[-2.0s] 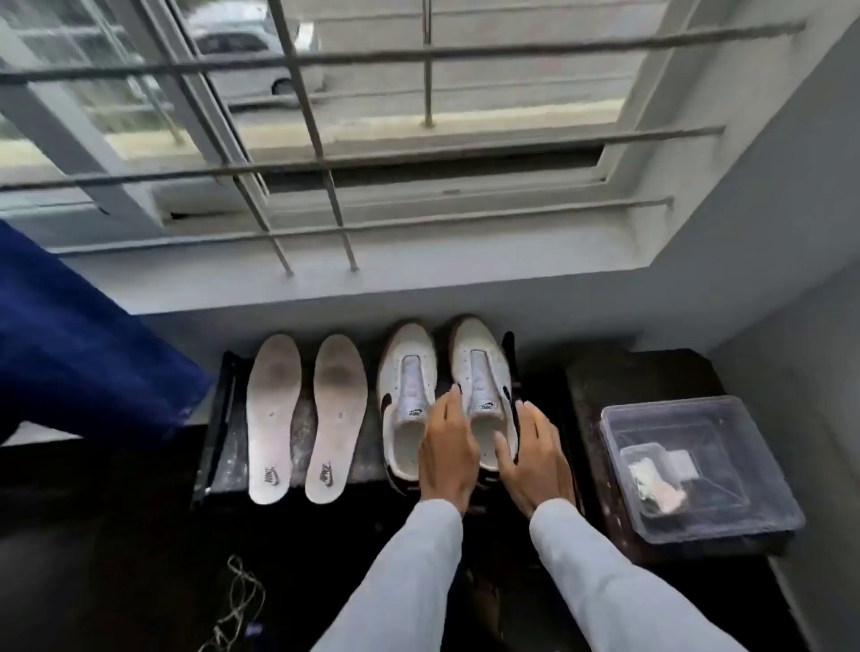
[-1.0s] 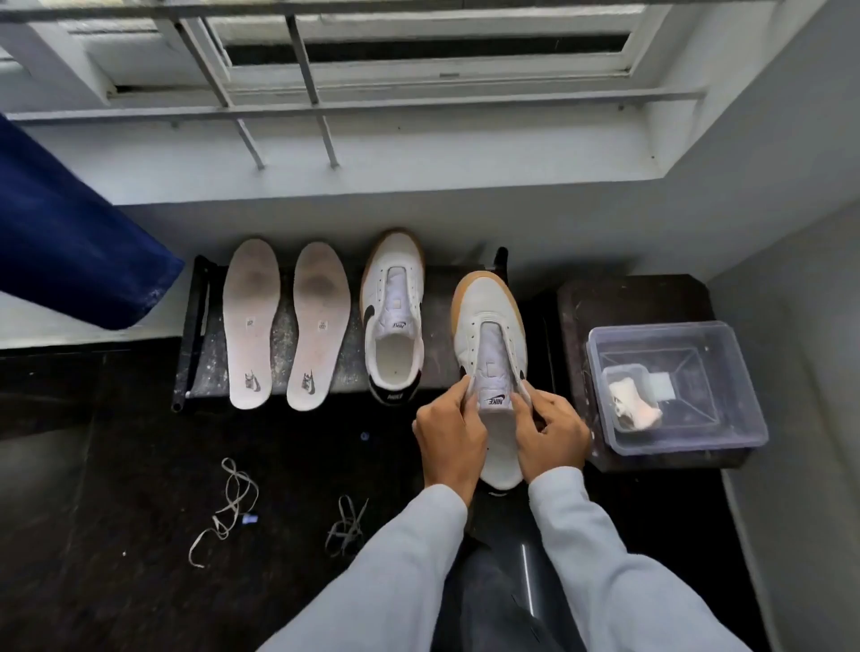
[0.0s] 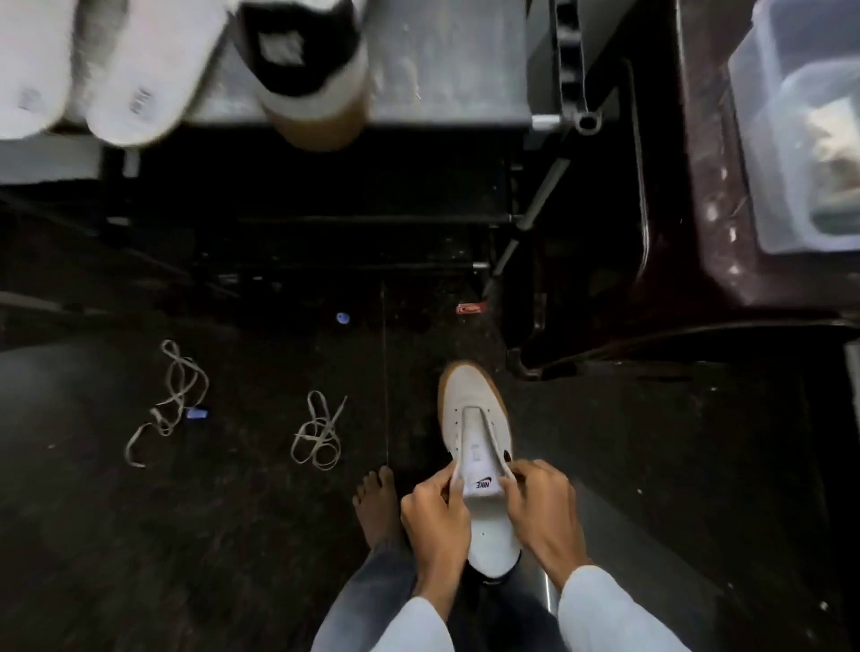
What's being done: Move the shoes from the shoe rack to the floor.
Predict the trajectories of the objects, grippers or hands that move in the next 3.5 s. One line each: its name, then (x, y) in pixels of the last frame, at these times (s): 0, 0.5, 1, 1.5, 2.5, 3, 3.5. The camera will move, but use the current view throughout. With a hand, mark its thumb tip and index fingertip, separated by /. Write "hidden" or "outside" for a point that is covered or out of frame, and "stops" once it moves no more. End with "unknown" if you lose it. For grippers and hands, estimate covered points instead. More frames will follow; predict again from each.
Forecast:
white Nike sneaker: (480, 468) (487, 420) (482, 422) (451, 412) stops
white Nike sneaker: (306, 54) (306, 54) (306, 54) (306, 54) outside (344, 4) (395, 256)
left hand: (460, 472)/(466, 457) (473, 430)/(481, 434) (471, 443)/(472, 419) (430, 426)/(409, 354) outside outside (279, 223)/(298, 212)
right hand: (505, 474)/(502, 471) (508, 433)/(510, 437) (490, 444)/(500, 424) (440, 428)/(469, 360) outside outside (407, 207)/(420, 167)

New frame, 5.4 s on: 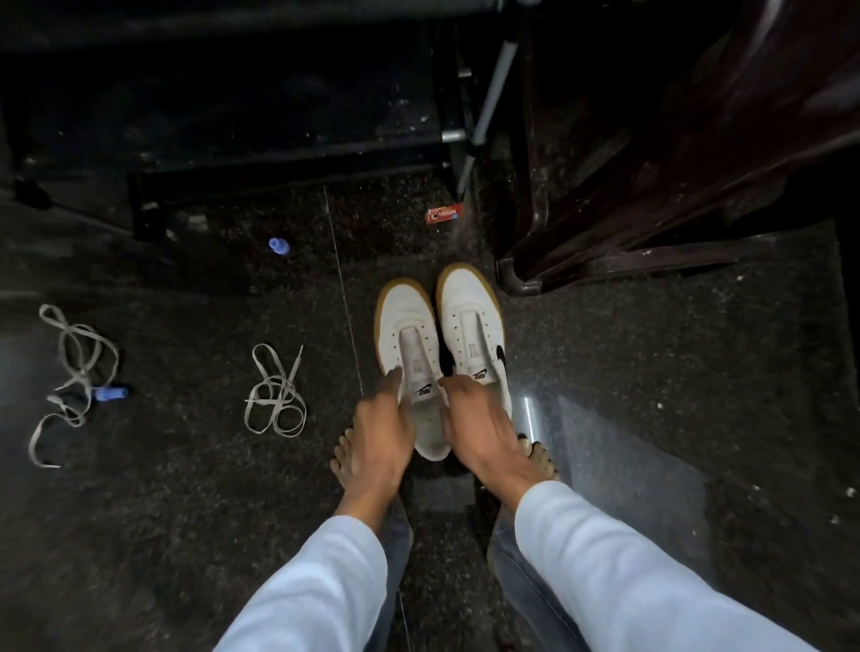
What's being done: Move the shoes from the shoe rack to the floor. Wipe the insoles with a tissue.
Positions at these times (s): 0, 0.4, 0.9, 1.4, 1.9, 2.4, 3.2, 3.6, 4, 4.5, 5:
left hand: (406, 393)/(404, 371) (431, 437)/(400, 367) unknown
right hand: (447, 398)/(436, 408) (456, 445)/(483, 353) (635, 501)/(724, 309) unknown

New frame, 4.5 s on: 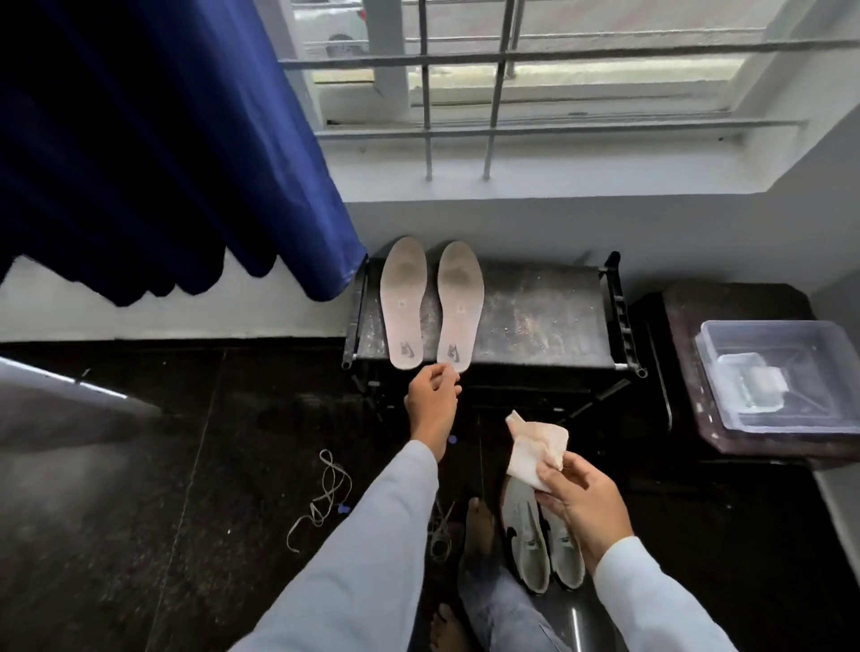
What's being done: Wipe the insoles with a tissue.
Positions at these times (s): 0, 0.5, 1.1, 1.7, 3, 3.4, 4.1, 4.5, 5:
pale pink Nike insole: (460, 305) (460, 305) (471, 307) (507, 313) (493, 334) (494, 334) (498, 335) (495, 292) (490, 298)
crumpled white tissue: (535, 450) (546, 399) (546, 364) (523, 283) (539, 235) (526, 269) (543, 244) (483, 340) (491, 297)
left hand: (450, 369)/(454, 366) (449, 308)/(446, 311) (456, 304)/(460, 304) (488, 303)/(493, 297) (475, 325)/(483, 315) (474, 327)/(482, 316) (478, 328)/(483, 318) (474, 293)/(478, 281) (472, 297)/(474, 287)
right hand: (538, 467)/(538, 453) (550, 410)/(548, 398) (550, 372)/(550, 361) (547, 275)/(532, 273) (565, 241)/(551, 227) (549, 277)/(529, 263) (558, 251)/(549, 237) (501, 341)/(481, 332) (503, 300)/(487, 289)

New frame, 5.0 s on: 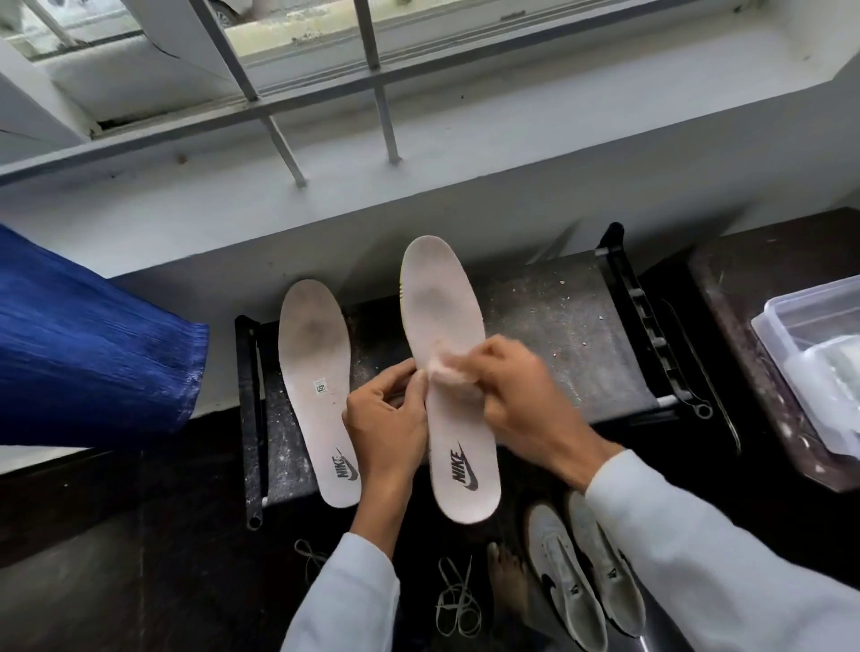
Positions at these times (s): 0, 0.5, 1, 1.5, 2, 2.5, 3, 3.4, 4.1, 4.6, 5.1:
pale pink Nike insole: (320, 389) (320, 389) (320, 389) (320, 389) (316, 388) (300, 372) (469, 360) (502, 386) (522, 409) (503, 406) (495, 406)
pale pink Nike insole: (451, 372) (415, 361) (402, 373) (399, 359) stops
crumpled white tissue: (453, 371) (478, 514) (488, 505) (465, 506) (438, 518) (456, 428) (480, 438) (522, 326) (504, 396) (529, 333) (554, 266)
left hand: (421, 373)/(421, 356) (387, 361)/(383, 349) (379, 373)/(377, 368) (289, 411)/(283, 401) (293, 409)/(289, 403) (271, 393)/(268, 380) (436, 382)/(441, 369) (469, 396)/(477, 373) (490, 410)/(497, 381) (470, 417)/(471, 388) (459, 414)/(457, 387)
right hand: (474, 380)/(442, 359) (524, 524)/(469, 504) (522, 512)/(478, 498) (494, 515)/(448, 506) (464, 529)/(419, 515) (474, 439)/(455, 414) (520, 429)/(484, 422) (581, 342)/(540, 312) (553, 400)/(501, 386) (594, 347)/(548, 319) (596, 279)/(565, 254)

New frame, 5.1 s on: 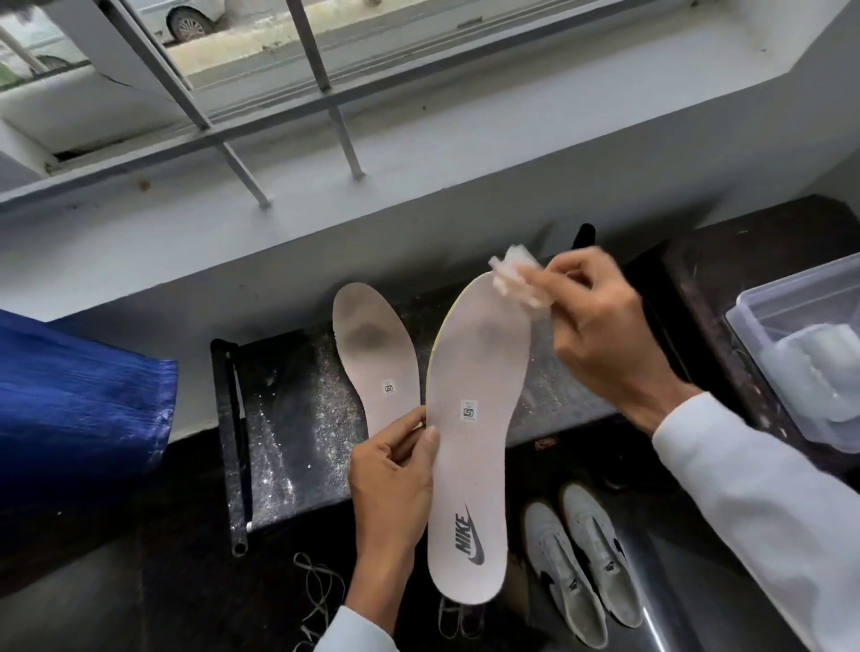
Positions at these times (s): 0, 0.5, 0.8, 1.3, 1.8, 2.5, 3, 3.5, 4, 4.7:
pale pink Nike insole: (470, 419) (429, 360) (432, 351) (413, 368) (355, 433) (295, 409) stops
crumpled white tissue: (519, 278) (462, 482) (432, 376) (417, 401) (455, 254) (479, 436) (468, 451) (551, 650) outside outside
left hand: (434, 430)/(432, 403) (398, 379)/(394, 357) (401, 374)/(399, 349) (379, 389)/(375, 364) (320, 459)/(317, 432) (268, 432)/(267, 418) (389, 502)/(383, 473) outside/(515, 646) outside outside
right hand: (559, 290)/(529, 265) (511, 459)/(454, 465) (467, 392)/(420, 368) (468, 397)/(415, 381) (494, 266)/(463, 228) (499, 445)/(483, 415) (477, 475)/(470, 449) outside outside outside

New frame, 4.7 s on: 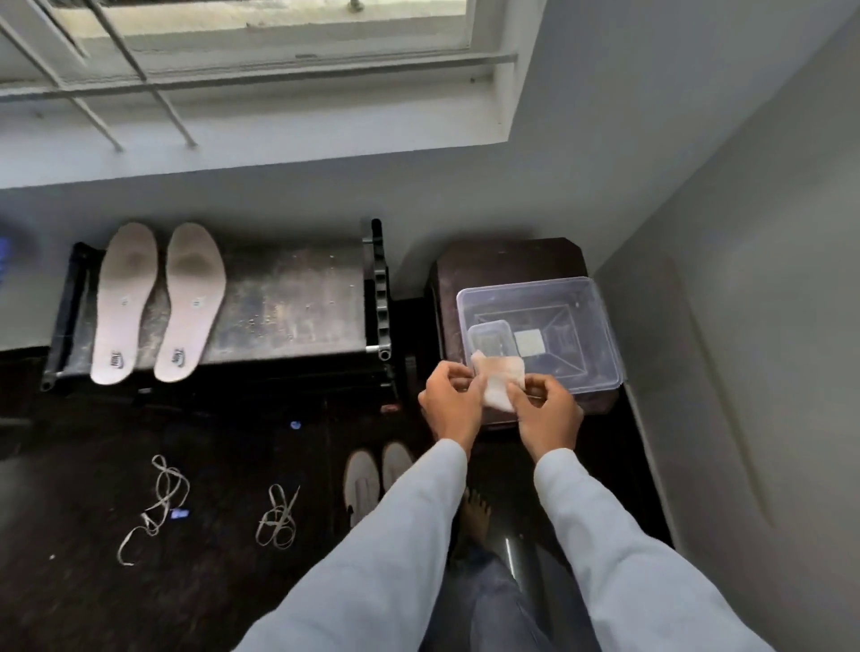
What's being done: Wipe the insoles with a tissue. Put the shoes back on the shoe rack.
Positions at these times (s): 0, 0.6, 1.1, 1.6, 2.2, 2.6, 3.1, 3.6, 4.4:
white Nike sneaker: (361, 488) (361, 488) (361, 488) (361, 488) (361, 503) (347, 518) (312, 523) (237, 374) (251, 283)
crumpled white tissue: (499, 379) (501, 353) stops
left hand: (482, 377)/(476, 378) (471, 358)/(470, 359) (372, 506)/(359, 474) (334, 563)/(328, 542) (350, 531)/(347, 518) (328, 545)/(331, 542) (304, 543)/(306, 521) (203, 400)/(208, 389) (223, 300)/(232, 300)
right hand: (510, 385)/(517, 381) (512, 351)/(514, 340) (409, 484)/(412, 451) (337, 576)/(358, 537) (368, 559)/(378, 528) (362, 539)/(374, 510) (331, 537)/(334, 511) (249, 371)/(248, 365) (257, 270)/(261, 270)

